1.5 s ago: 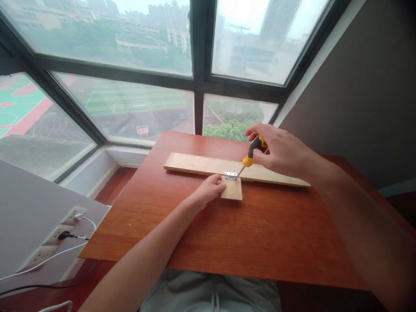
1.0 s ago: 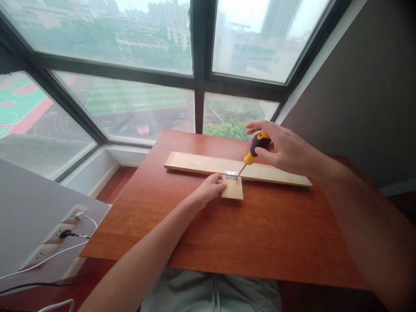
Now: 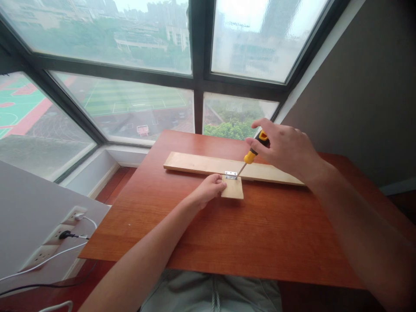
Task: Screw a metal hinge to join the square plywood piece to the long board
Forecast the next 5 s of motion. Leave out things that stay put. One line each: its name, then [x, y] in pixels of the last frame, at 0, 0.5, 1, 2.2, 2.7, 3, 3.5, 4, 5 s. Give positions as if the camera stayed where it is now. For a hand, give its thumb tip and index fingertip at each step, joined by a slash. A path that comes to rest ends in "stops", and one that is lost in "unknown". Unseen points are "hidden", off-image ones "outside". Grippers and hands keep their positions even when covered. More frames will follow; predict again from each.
yellow and black screwdriver: [252, 154] [251, 156] [250, 157] [250, 150] [245, 154] [245, 155] [242, 155] stops
right hand: [252, 140]/[254, 129] [255, 145]/[249, 134] [250, 149]/[246, 138] [251, 137]/[253, 129] [245, 142]/[247, 135] [245, 143]/[246, 136] [243, 146]/[243, 136] [235, 146]/[235, 133] [235, 144]/[241, 138]

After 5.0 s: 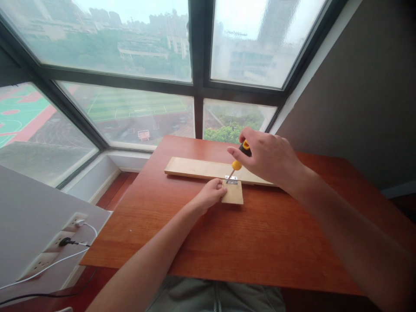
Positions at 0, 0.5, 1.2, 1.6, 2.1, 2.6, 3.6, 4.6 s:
right hand: [234, 149]/[241, 143] [230, 153]/[233, 147] [239, 155]/[223, 147] [238, 148]/[237, 145] [239, 150]/[236, 144] [237, 152]/[234, 143] [239, 154]/[230, 142] [240, 152]/[230, 143]

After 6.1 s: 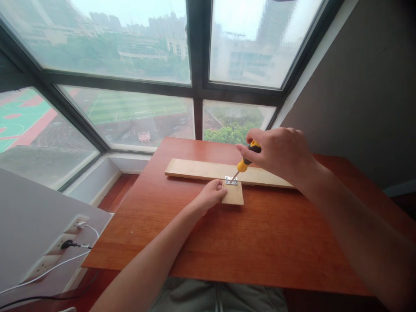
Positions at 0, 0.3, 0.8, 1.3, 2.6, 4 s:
right hand: [239, 147]/[252, 144] [249, 147]/[259, 146] [253, 146]/[261, 147] [252, 155]/[247, 149] [245, 149]/[253, 138] [244, 153]/[240, 139]

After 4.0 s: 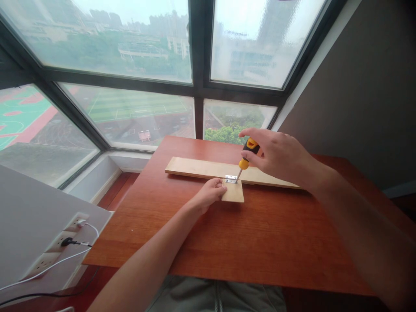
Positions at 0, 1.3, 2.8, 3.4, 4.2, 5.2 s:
yellow and black screwdriver: [245, 160] hidden [264, 184] [262, 186] [261, 186] [267, 182]
square plywood piece: [233, 192] [232, 193] [235, 170] [231, 169] [233, 192] [242, 184]
long wooden board: [235, 172] [235, 172] [235, 172] [235, 172] [235, 172] [246, 167]
small metal hinge: [231, 179] [231, 179] [231, 179] [231, 179] [231, 179] [242, 172]
left hand: [233, 189]/[230, 187] [229, 192]/[228, 188] [226, 170]/[229, 166] [225, 163]/[225, 157] [219, 198]/[229, 191] [225, 169]/[223, 167]

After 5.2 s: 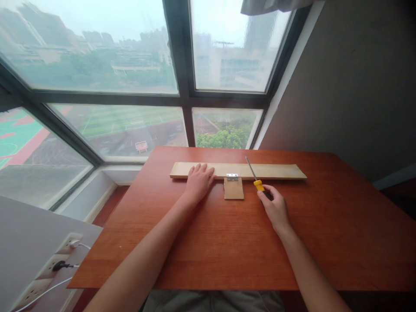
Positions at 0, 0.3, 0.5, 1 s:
yellow and black screwdriver: [258, 185] [267, 178] [270, 176] [267, 172]
square plywood piece: [233, 189] [249, 183] [253, 181] [257, 179]
long wooden board: [238, 171] [252, 166] [256, 165] [259, 164]
small metal hinge: [232, 177] [247, 172] [251, 170] [254, 169]
left hand: [215, 175]/[215, 173] [230, 171]/[228, 169] [236, 169]/[232, 167] [239, 168]/[235, 166]
right hand: [259, 191]/[260, 187] [267, 183]/[268, 182] [269, 181]/[271, 179] [267, 177]/[269, 175]

